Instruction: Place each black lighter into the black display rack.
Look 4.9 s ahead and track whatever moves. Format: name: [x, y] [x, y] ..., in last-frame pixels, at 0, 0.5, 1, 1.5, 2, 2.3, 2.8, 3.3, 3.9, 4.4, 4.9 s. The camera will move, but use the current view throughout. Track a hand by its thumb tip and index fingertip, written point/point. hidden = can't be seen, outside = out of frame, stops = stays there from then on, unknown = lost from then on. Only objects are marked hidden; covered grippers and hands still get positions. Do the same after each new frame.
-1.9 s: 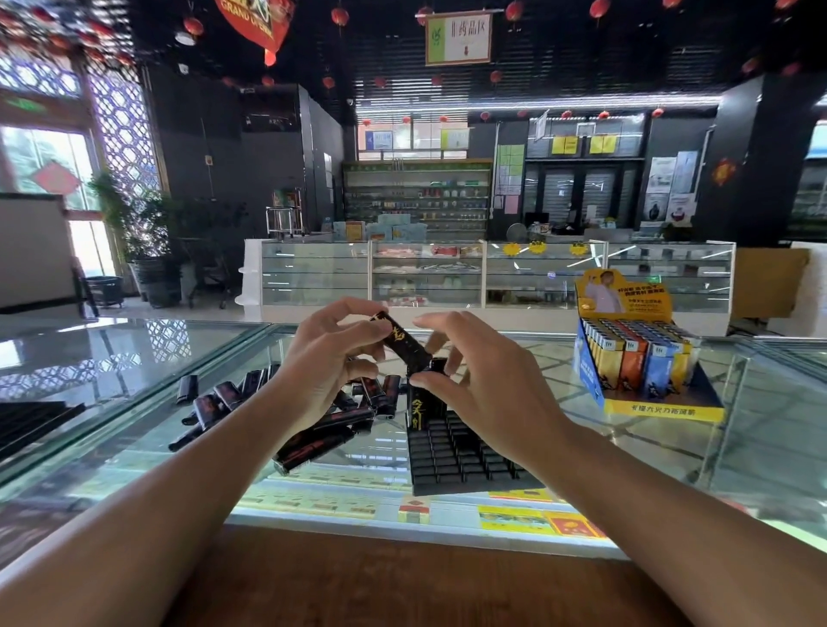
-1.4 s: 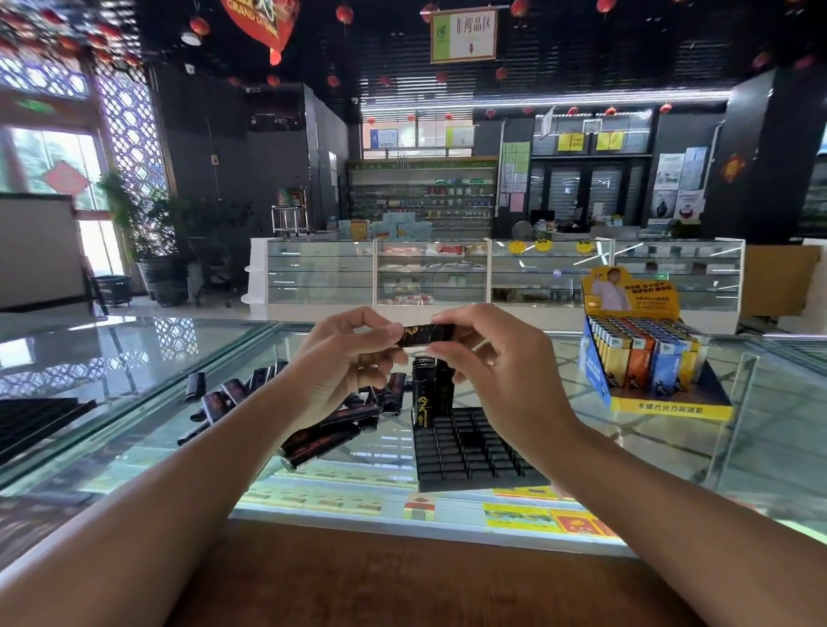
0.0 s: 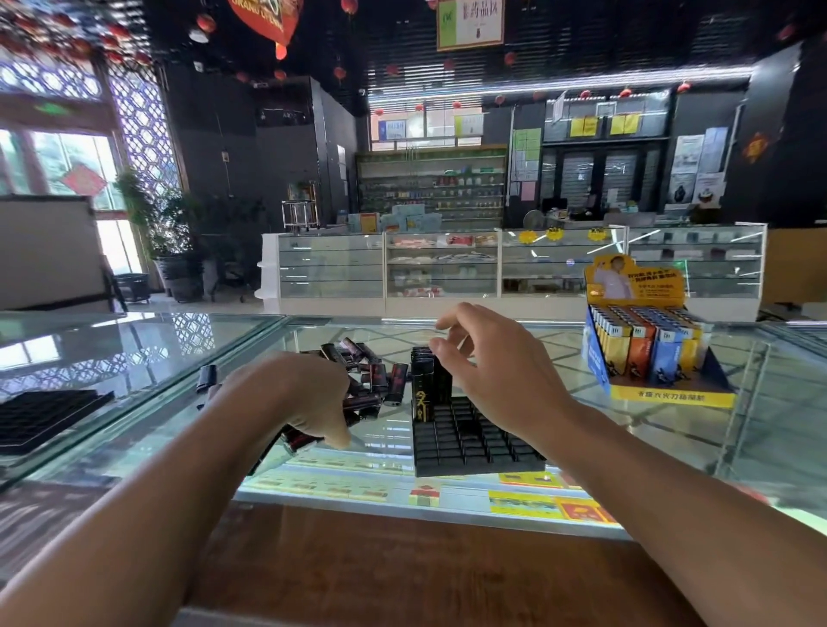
black lighter with red lettering: hidden hidden hidden hidden hidden hidden [438, 316] [463, 296] [491, 319] [458, 365] [457, 374]
black lighter with green lettering: hidden hidden hidden hidden hidden [363, 365] [412, 325] [386, 312] [381, 328] [390, 328] [392, 322]
left hand: [346, 438]/[337, 410] [328, 448]/[296, 425] [288, 383]/[309, 384] [324, 436]/[346, 400] [347, 411]/[339, 400] [356, 392]/[348, 384] [420, 330]/[421, 295] [398, 327]/[393, 325] [396, 342]/[389, 349] [402, 346]/[402, 336] [406, 336]/[390, 328]
right hand: [434, 337]/[438, 328] [431, 339]/[437, 335] [435, 341]/[443, 338] [439, 341]/[443, 339] [441, 342]/[446, 343] [441, 342]/[446, 343] [443, 317]/[438, 293] [490, 308]/[475, 299] [495, 335]/[490, 339] [464, 386]/[466, 385] [463, 395]/[467, 393]

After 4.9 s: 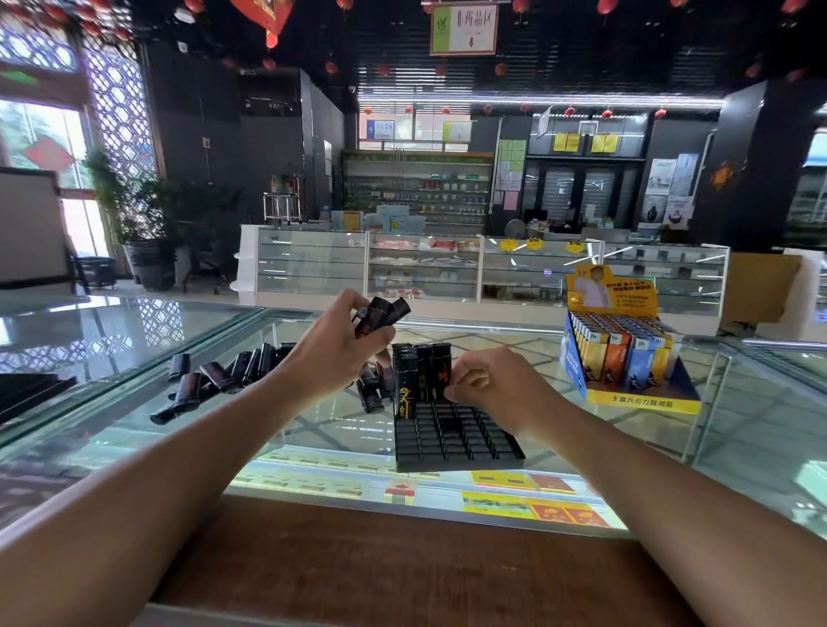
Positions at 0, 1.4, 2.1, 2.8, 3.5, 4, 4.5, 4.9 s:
black lighter with red lettering: hidden [453, 359] [448, 376] stops
black lighter with green lettering: hidden hidden [354, 336] [429, 319] [443, 331] [427, 377] stops
black lighter with red lettering: hidden hidden hidden hidden hidden hidden [397, 324] [445, 309]
black lighter with green lettering: [379, 317] [343, 320] [325, 309] [350, 306] [353, 342] [359, 338] [346, 305] [354, 308]
left hand: [391, 331]/[376, 322] [375, 327]/[378, 322] [356, 303]/[362, 313] [388, 298]/[396, 320] [372, 314]/[378, 336] [377, 311]/[384, 333] [385, 307]/[391, 311] [383, 299]/[393, 303]
right hand: [445, 393]/[449, 391] [461, 332]/[453, 320] [446, 341]/[454, 342] [454, 292]/[457, 293] [459, 302]/[461, 305] [419, 349]/[421, 347] [411, 335]/[431, 330] [448, 319]/[443, 264]

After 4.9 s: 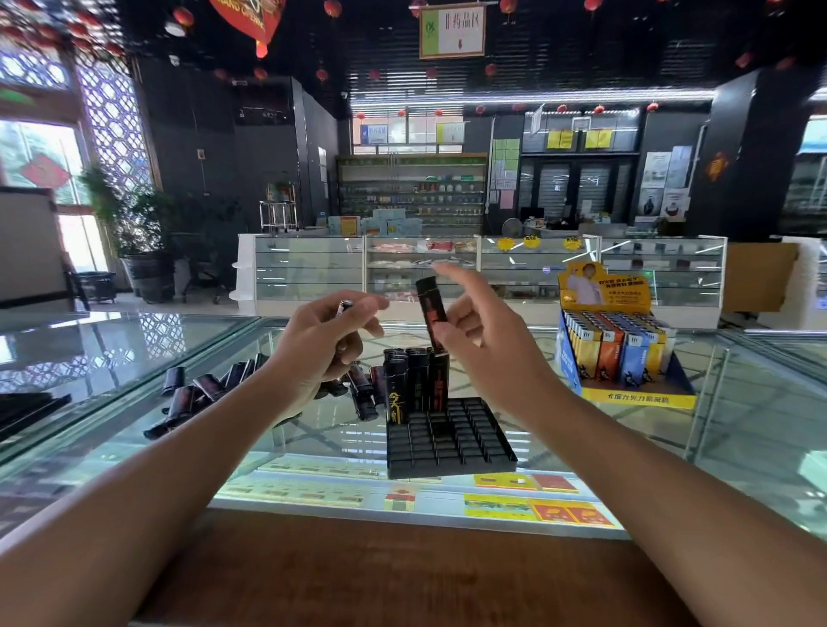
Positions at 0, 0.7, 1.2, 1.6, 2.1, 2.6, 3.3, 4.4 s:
black lighter with red lettering: [433, 314] [442, 381] [442, 387] stops
black lighter with green lettering: [344, 317] [352, 344] [358, 343] [380, 344] [397, 322] [436, 352] [417, 384] [425, 385]
left hand: [371, 306]/[383, 310] [363, 324]/[369, 330] [360, 320]/[368, 323] [374, 322]/[375, 317] [361, 301]/[356, 327] [381, 380]/[372, 386] [366, 394]/[379, 375] [357, 396]/[343, 381]
right hand: [437, 324]/[430, 269] [432, 381]/[445, 349] [438, 372]/[452, 357] [409, 338]/[421, 301] [426, 309]/[421, 303] [445, 312]/[446, 321] [411, 347]/[418, 343] [428, 341]/[427, 349]

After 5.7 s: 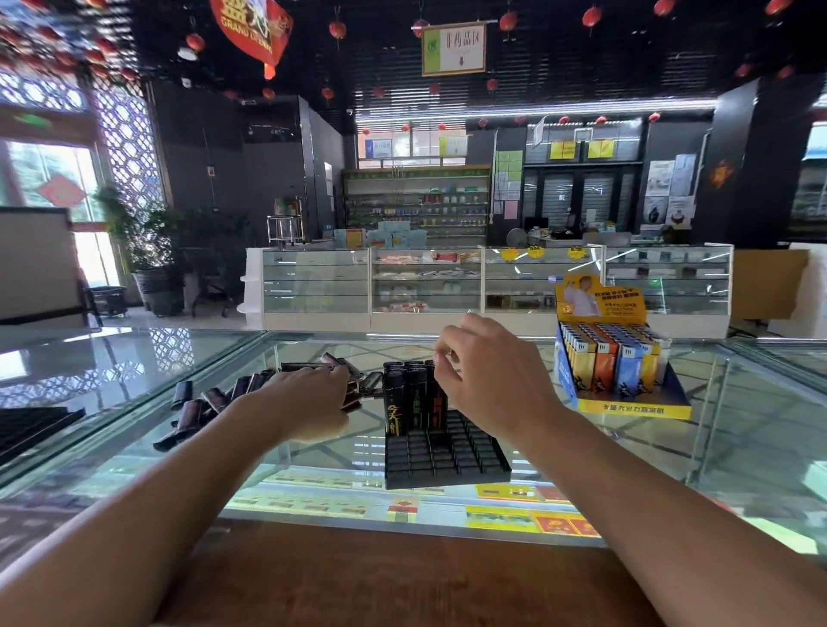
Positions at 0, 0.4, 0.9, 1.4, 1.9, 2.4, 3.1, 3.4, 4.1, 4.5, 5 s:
black lighter with red lettering: hidden hidden hidden hidden [404, 348] [394, 346] [462, 362] [458, 364] [461, 375] [458, 382] [453, 396]
black lighter with red lettering: hidden hidden [357, 330] [349, 326] [361, 328] [349, 321] [345, 337] [347, 339] [351, 341] [344, 343] [329, 321]
left hand: [341, 403]/[341, 382] [353, 405]/[349, 385] [370, 337]/[366, 333] [374, 326]/[370, 328] [402, 354]/[385, 349] [382, 327]/[379, 341] [378, 343]/[374, 353] [379, 348]/[375, 356] [380, 354]/[374, 361] [371, 350]/[374, 358] [359, 328]/[361, 319]
right hand: [440, 353]/[444, 360] [438, 350]/[446, 356] [433, 338]/[442, 329] [432, 331]/[431, 329] [428, 332]/[421, 314] [417, 350]/[419, 334] [464, 380]/[461, 364] [458, 383]/[455, 351] [452, 389]/[460, 350] [450, 381]/[459, 381] [454, 364]/[456, 362]

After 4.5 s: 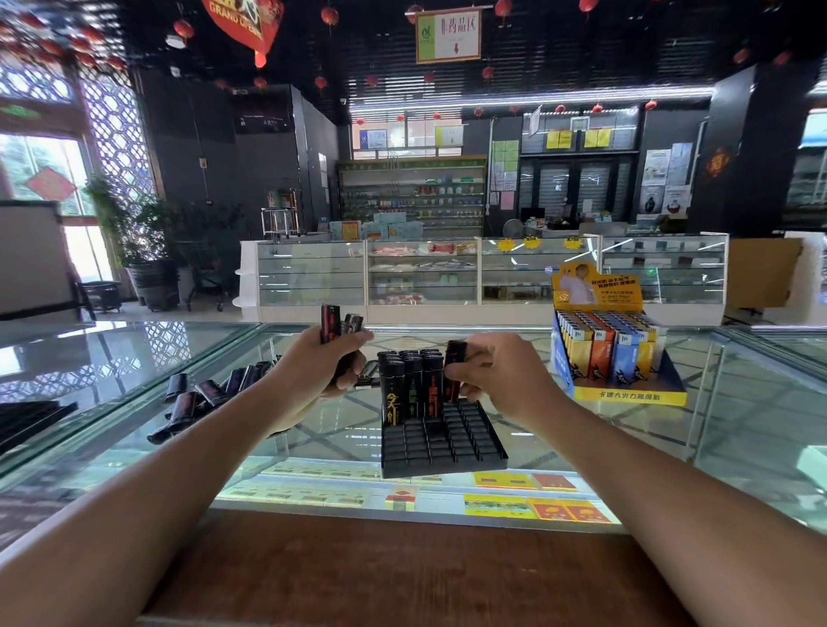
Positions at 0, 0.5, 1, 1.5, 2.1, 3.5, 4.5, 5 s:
black lighter with gold lettering: hidden [354, 307] [404, 325] [401, 323] [399, 372] [393, 399] stops
black lighter with red lettering: hidden hidden hidden [348, 311] [340, 331] [398, 337] [460, 338] [456, 365]
black lighter with red lettering: [339, 334] [323, 311] [361, 319] [341, 318] [342, 344] [346, 357] [345, 355] [339, 347]
left hand: [366, 341]/[369, 348] [353, 317]/[355, 308] [401, 341]/[391, 320] [381, 322]/[384, 319] [351, 329]/[354, 332] [372, 322]/[382, 336] [359, 312]/[373, 337] [350, 323]/[372, 334]
right hand: [446, 371]/[455, 370] [449, 354]/[452, 351] [426, 319]/[427, 315] [424, 332]/[425, 309] [395, 376]/[403, 343] [425, 342]/[425, 328] [445, 343]/[459, 312] [454, 339]/[456, 325]

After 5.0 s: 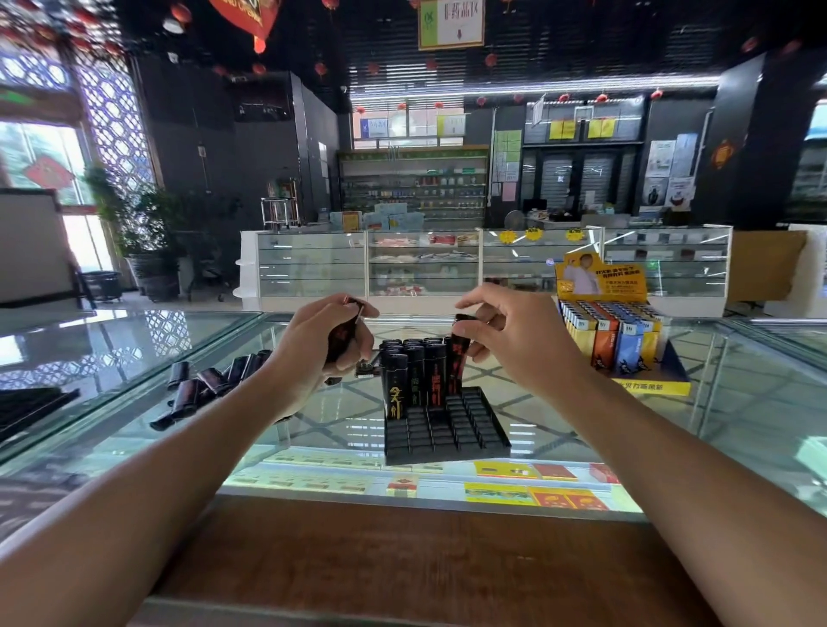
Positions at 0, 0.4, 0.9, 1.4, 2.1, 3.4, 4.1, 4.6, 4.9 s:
black lighter with red lettering: [459, 353] [454, 370] [454, 370] [454, 370] hidden hidden hidden hidden hidden
black lighter with red lettering: [341, 335] [355, 330] [387, 311] [448, 310] [457, 373] stops
bunch of black lighters: hidden hidden hidden [368, 364] hidden [363, 362] [366, 363] [370, 354] [364, 330]
left hand: [353, 311]/[374, 322] [358, 310]/[375, 305] [365, 307]/[369, 305] [360, 336]/[368, 322] [389, 373]/[382, 372] [375, 375]/[370, 355] [380, 372]/[354, 356] [374, 362]/[361, 354] [368, 332]/[369, 331]
right hand: [457, 327]/[460, 313] [454, 322]/[451, 328] [403, 341]/[409, 306] [470, 288]/[447, 271] [450, 351]/[443, 346] [450, 343]/[456, 347] [450, 342]/[456, 346] [451, 342]/[455, 346] [454, 331]/[453, 332]

